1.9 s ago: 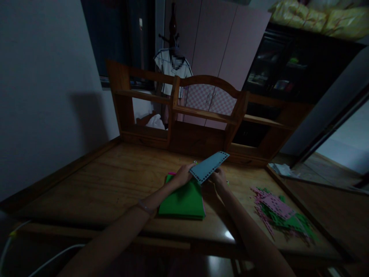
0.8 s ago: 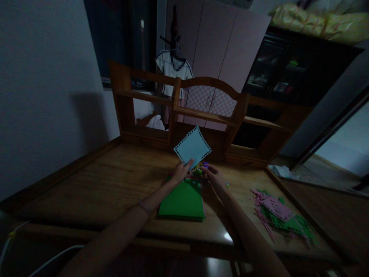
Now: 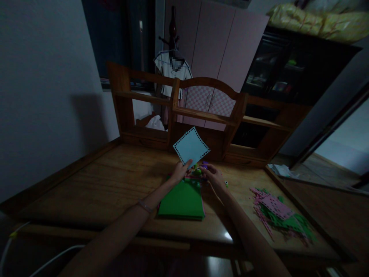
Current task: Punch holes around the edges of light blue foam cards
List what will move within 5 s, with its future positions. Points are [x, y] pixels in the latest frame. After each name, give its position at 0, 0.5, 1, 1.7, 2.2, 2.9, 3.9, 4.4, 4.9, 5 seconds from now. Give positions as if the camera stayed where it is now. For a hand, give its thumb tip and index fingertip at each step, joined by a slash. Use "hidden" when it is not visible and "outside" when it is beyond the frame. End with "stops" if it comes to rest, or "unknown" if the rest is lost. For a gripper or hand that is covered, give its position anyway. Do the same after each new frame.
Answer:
light blue perforated foam card: [191, 148] [191, 150] [195, 152] [197, 152] [198, 153] [201, 156] [202, 157] [204, 161] [208, 165] [208, 165]
left hand: [193, 160]/[191, 169] [190, 159]/[191, 168] [200, 171]/[197, 176] [198, 168]/[195, 174] [198, 169]/[197, 172] [198, 171]/[198, 173] [199, 172]/[199, 171] [199, 172]/[200, 172] [197, 175]/[197, 179] [197, 175]/[198, 178]
right hand: [204, 169]/[202, 166] [204, 168]/[202, 166] [205, 168]/[203, 166] [206, 167]/[204, 166] [203, 169]/[204, 171] [204, 169]/[205, 175] stops

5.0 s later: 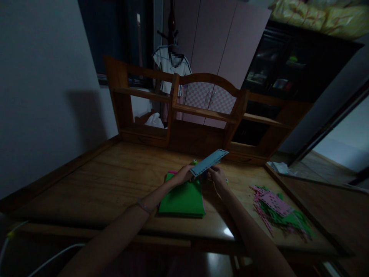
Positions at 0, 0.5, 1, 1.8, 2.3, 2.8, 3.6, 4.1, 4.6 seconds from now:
light blue perforated foam card: [209, 163] [206, 160] [199, 151] [199, 151] [199, 151] [197, 150] stops
purple hole punch: hidden hidden [206, 165] [213, 167] [216, 167] [215, 167] stops
left hand: [198, 173]/[199, 175] [198, 169]/[199, 168] [194, 161]/[195, 161] [194, 161]/[195, 162] [194, 161]/[194, 161] stops
right hand: [206, 167]/[207, 172] [206, 166]/[207, 172] [206, 164]/[204, 166] [217, 159]/[213, 170] [217, 160]/[213, 172] [217, 161]/[212, 173] [215, 161]/[212, 173] stops

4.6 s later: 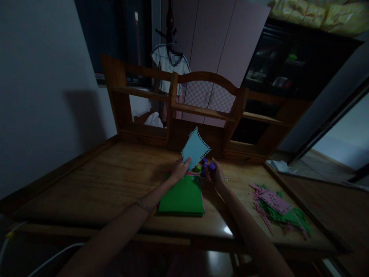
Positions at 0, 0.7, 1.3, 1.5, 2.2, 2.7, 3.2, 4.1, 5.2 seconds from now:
right hand: [213, 160]/[210, 172] [212, 160]/[209, 172] [208, 162]/[205, 168] [206, 164]/[204, 166] [205, 163]/[203, 164] [206, 163]/[203, 166] [210, 161]/[205, 164] [208, 162]/[207, 161] [207, 163]/[206, 161]

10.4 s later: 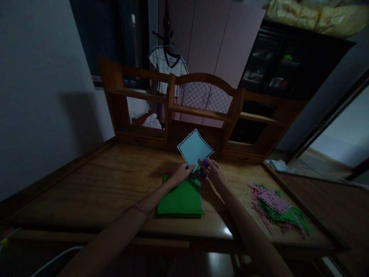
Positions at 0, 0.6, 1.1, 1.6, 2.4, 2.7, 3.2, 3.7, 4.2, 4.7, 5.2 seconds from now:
right hand: [210, 161]/[207, 162] [209, 161]/[206, 162] [209, 161]/[206, 162] [208, 161]/[206, 162] [208, 162]/[205, 162] [206, 163]/[204, 161] stops

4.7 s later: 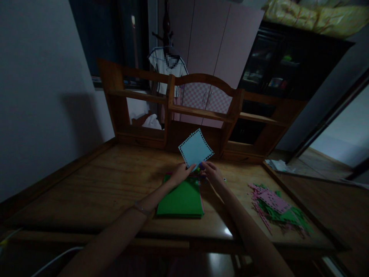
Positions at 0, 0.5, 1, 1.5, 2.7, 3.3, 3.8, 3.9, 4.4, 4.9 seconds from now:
light blue perforated foam card: [196, 149] [196, 149] [196, 149] [195, 150] [197, 149] [197, 150] [195, 149] [196, 149] [197, 151] [201, 155]

